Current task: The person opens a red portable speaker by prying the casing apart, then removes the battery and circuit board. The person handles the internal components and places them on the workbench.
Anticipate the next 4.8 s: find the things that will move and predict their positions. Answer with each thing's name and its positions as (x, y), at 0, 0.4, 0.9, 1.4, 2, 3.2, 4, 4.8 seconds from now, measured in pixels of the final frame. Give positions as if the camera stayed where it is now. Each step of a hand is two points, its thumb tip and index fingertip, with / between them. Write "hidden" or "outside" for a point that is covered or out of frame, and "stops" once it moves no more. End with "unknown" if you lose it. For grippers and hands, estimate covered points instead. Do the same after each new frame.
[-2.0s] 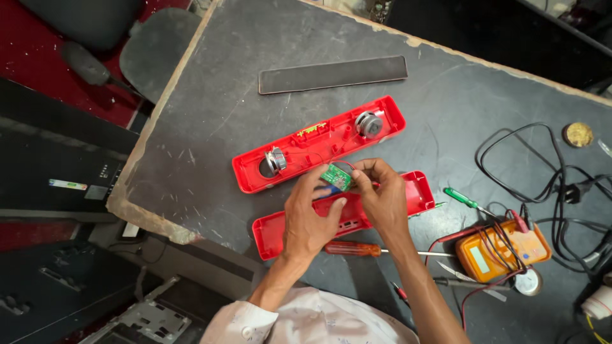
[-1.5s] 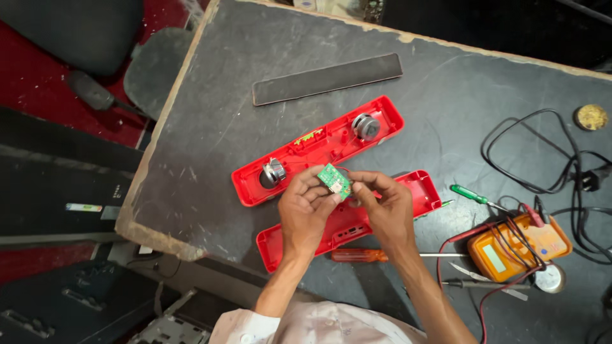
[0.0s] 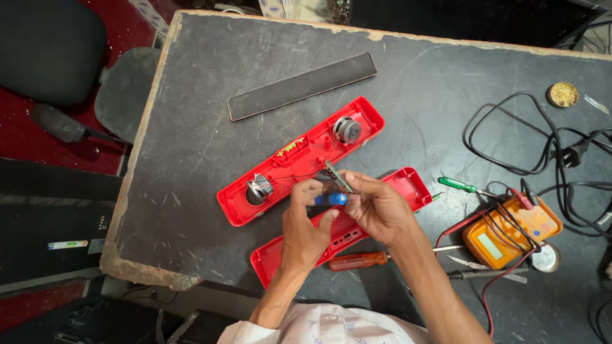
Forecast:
small green circuit board: (338, 177) (328, 176) (326, 186) (313, 196) (312, 201) (306, 194) stops
blue cylindrical battery: (331, 200) (339, 205) (349, 207) hidden hidden hidden hidden hidden
left hand: (337, 210)/(318, 183) (338, 218)/(336, 189) (334, 212)/(311, 191) (333, 213)/(305, 178) (327, 221)/(312, 180) (323, 211)/(307, 173) (325, 214)/(304, 174) (322, 215)/(304, 176)
right hand: (353, 174)/(341, 174) (357, 181)/(347, 172) (346, 193)/(345, 172) (339, 205)/(326, 182) (327, 188)/(324, 177) (333, 182)/(332, 181) (339, 170)/(342, 173) (329, 187)/(329, 186)

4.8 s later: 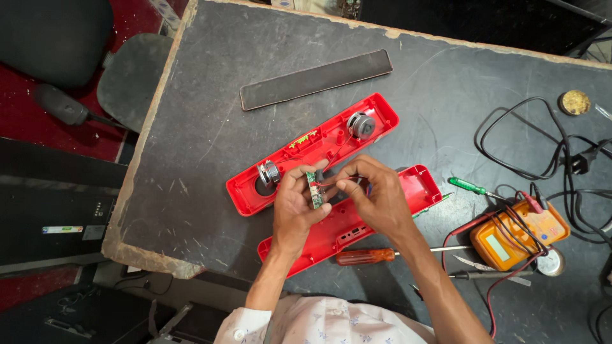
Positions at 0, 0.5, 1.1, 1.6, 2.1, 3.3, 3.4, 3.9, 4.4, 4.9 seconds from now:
small green circuit board: (315, 189) (317, 194) (317, 188) (321, 189) (324, 187) (321, 185) (321, 185) (324, 183) stops
left hand: (330, 210)/(314, 169) (329, 213)/(319, 172) (328, 200)/(320, 170) (331, 201)/(326, 172) (333, 200)/(329, 171) (317, 192)/(319, 170) stops
right hand: (339, 181)/(340, 181) (326, 195)/(326, 182) (332, 193)/(329, 187) (336, 193)/(333, 190) (342, 190)/(338, 189) (331, 193)/(330, 190) (332, 193)/(329, 189) (330, 193)/(331, 193) (334, 190)/(334, 192) (334, 189)/(335, 191)

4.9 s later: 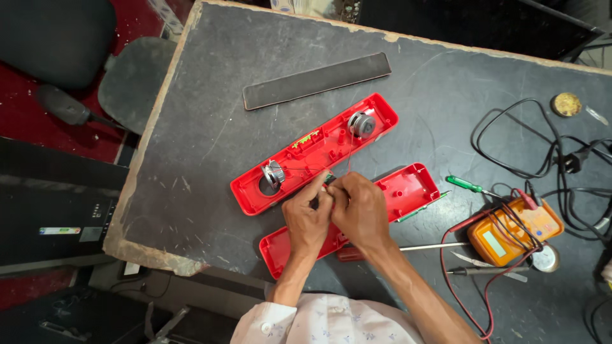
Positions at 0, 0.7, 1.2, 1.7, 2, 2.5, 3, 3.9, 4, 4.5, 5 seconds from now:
left hand: (322, 188)/(323, 170) (322, 188)/(324, 171) (328, 192)/(324, 172) (331, 187)/(324, 176) (329, 188)/(322, 174) (334, 195)/(313, 165) (311, 191)/(318, 190) (326, 197)/(315, 164) (325, 196)/(321, 175) (330, 187)/(327, 186) (324, 188)/(324, 178)
right hand: (336, 187)/(337, 188) (339, 186)/(340, 188) (337, 190)/(335, 186) (339, 196)/(349, 183) (342, 193)/(352, 177) (340, 187)/(342, 164) (338, 185)/(343, 161) (337, 181)/(343, 155) (337, 181)/(342, 156) (336, 184)/(338, 155) (334, 185)/(335, 158)

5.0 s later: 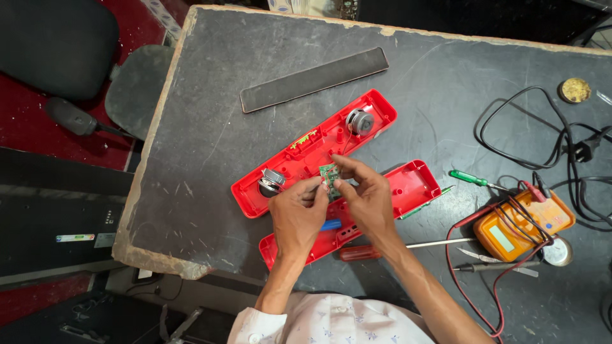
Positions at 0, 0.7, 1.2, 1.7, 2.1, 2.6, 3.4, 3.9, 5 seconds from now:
right hand: (333, 184)/(333, 156) (340, 182)/(337, 156) (341, 182)/(338, 154) (339, 184)/(339, 150) (339, 181)/(344, 150) (342, 180)/(342, 155) (342, 181)/(336, 164) (343, 181)/(336, 164) (338, 183)/(336, 160)

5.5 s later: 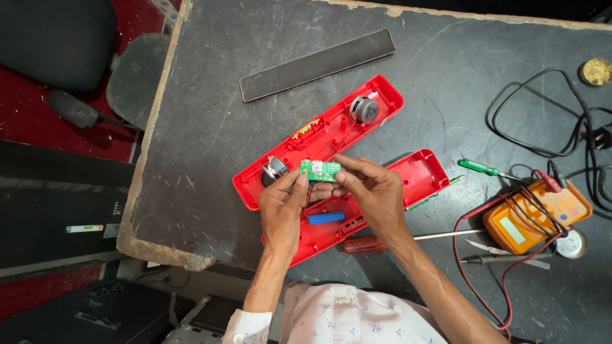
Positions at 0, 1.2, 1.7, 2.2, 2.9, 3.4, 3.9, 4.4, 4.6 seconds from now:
small green circuit board: (320, 171) (323, 171) (324, 171) (322, 173) (333, 180) stops
left hand: (304, 177)/(315, 166) (309, 176)/(320, 168) (310, 175)/(321, 168) (310, 176)/(319, 167) (328, 201)/(326, 171) (314, 191)/(314, 175) (302, 180)/(310, 168) (322, 185)/(317, 180) (321, 179)/(323, 182)
right hand: (340, 175)/(336, 158) (341, 174)/(337, 156) (343, 174)/(339, 156) (343, 175)/(338, 157) (342, 177)/(338, 156) (336, 189)/(335, 155) stops

